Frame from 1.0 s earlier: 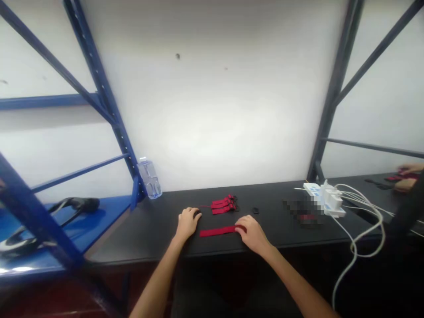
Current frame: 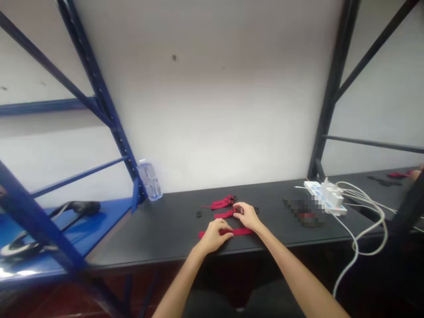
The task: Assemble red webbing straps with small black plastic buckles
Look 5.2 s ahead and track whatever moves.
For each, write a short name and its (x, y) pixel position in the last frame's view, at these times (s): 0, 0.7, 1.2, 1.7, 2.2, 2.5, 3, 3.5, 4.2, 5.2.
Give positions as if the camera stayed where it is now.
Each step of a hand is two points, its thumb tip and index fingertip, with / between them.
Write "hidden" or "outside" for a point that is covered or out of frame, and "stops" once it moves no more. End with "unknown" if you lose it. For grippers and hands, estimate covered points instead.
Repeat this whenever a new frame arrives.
left hand: (235, 235)/(235, 232) (227, 210)/(228, 212) (228, 213)/(228, 215) (229, 216)/(230, 218) (229, 216)/(230, 216) (229, 216)/(229, 217) (227, 214)/(227, 215) (231, 218)/(226, 214) (229, 216)/(229, 214) (230, 218)/(231, 215)

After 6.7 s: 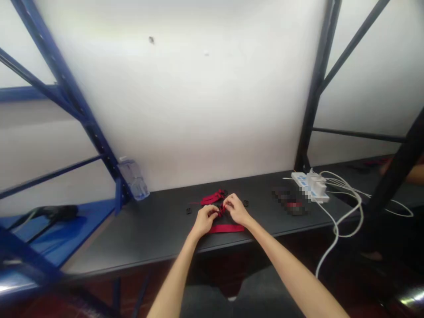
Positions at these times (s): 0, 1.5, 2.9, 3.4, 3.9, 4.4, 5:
red webbing strap: (221, 211) (215, 205) (203, 207) (204, 207) (205, 207) (215, 215) (215, 209)
black plastic buckle: (225, 208) (226, 206) (239, 204) (248, 202) stops
left hand: (217, 214)/(220, 212) (206, 207)/(208, 208) (206, 207)/(208, 209) (206, 208)/(208, 210) (208, 209)/(210, 209) (214, 218)/(217, 217) (203, 211)/(203, 208)
right hand: (227, 207)/(224, 208) (229, 210)/(225, 207) (242, 204)/(238, 205) (249, 204)/(248, 199) (247, 199)/(245, 198) (225, 215)/(218, 212) (228, 210)/(228, 212)

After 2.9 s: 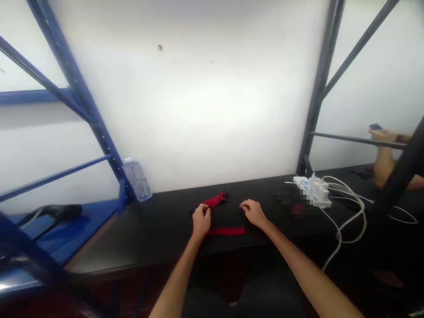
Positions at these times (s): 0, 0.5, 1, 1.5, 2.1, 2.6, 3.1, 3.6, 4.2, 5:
red webbing strap: (207, 208) (207, 209) (209, 208) (218, 217) (218, 211) (217, 208) (224, 215) (220, 212) (219, 213) (222, 215)
black plastic buckle: (242, 207) (251, 205) stops
small black plastic slider: hidden hidden hidden (222, 217) (224, 214) (224, 215) (225, 215) (179, 215) (183, 214) (184, 214)
left hand: (209, 209)/(211, 211) (209, 210)/(211, 212) (211, 211)/(213, 211) (218, 220)/(220, 220) (206, 213)/(206, 209) (209, 212)/(210, 209) (225, 220)/(227, 213) (183, 215)/(181, 209) (187, 214)/(186, 207) (217, 216)/(219, 210)
right hand: (245, 207)/(240, 208) (252, 207)/(250, 202) (250, 202)/(248, 201) (228, 217)/(221, 214) (231, 213)/(231, 214) stops

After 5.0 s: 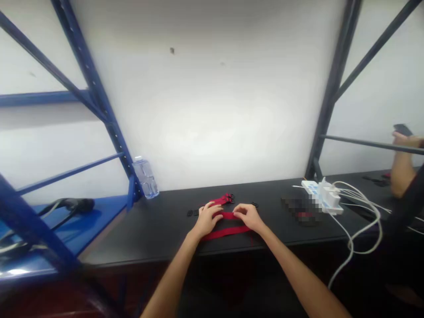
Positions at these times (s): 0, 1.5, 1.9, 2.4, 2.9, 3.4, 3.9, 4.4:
red webbing strap: (227, 216) (225, 231) stops
left hand: (221, 216)/(223, 211) (212, 238)/(210, 235) (212, 237)/(210, 234) (211, 238)/(209, 235) (218, 205)/(221, 203) (224, 211)/(224, 211) (220, 206)/(219, 213) (225, 206)/(224, 212)
right hand: (234, 214)/(234, 215) (244, 233)/(246, 230) (247, 234)/(247, 230) (248, 233)/(247, 230) (232, 208)/(227, 202) (229, 212)/(229, 210) (232, 208)/(227, 201) (230, 210)/(228, 201)

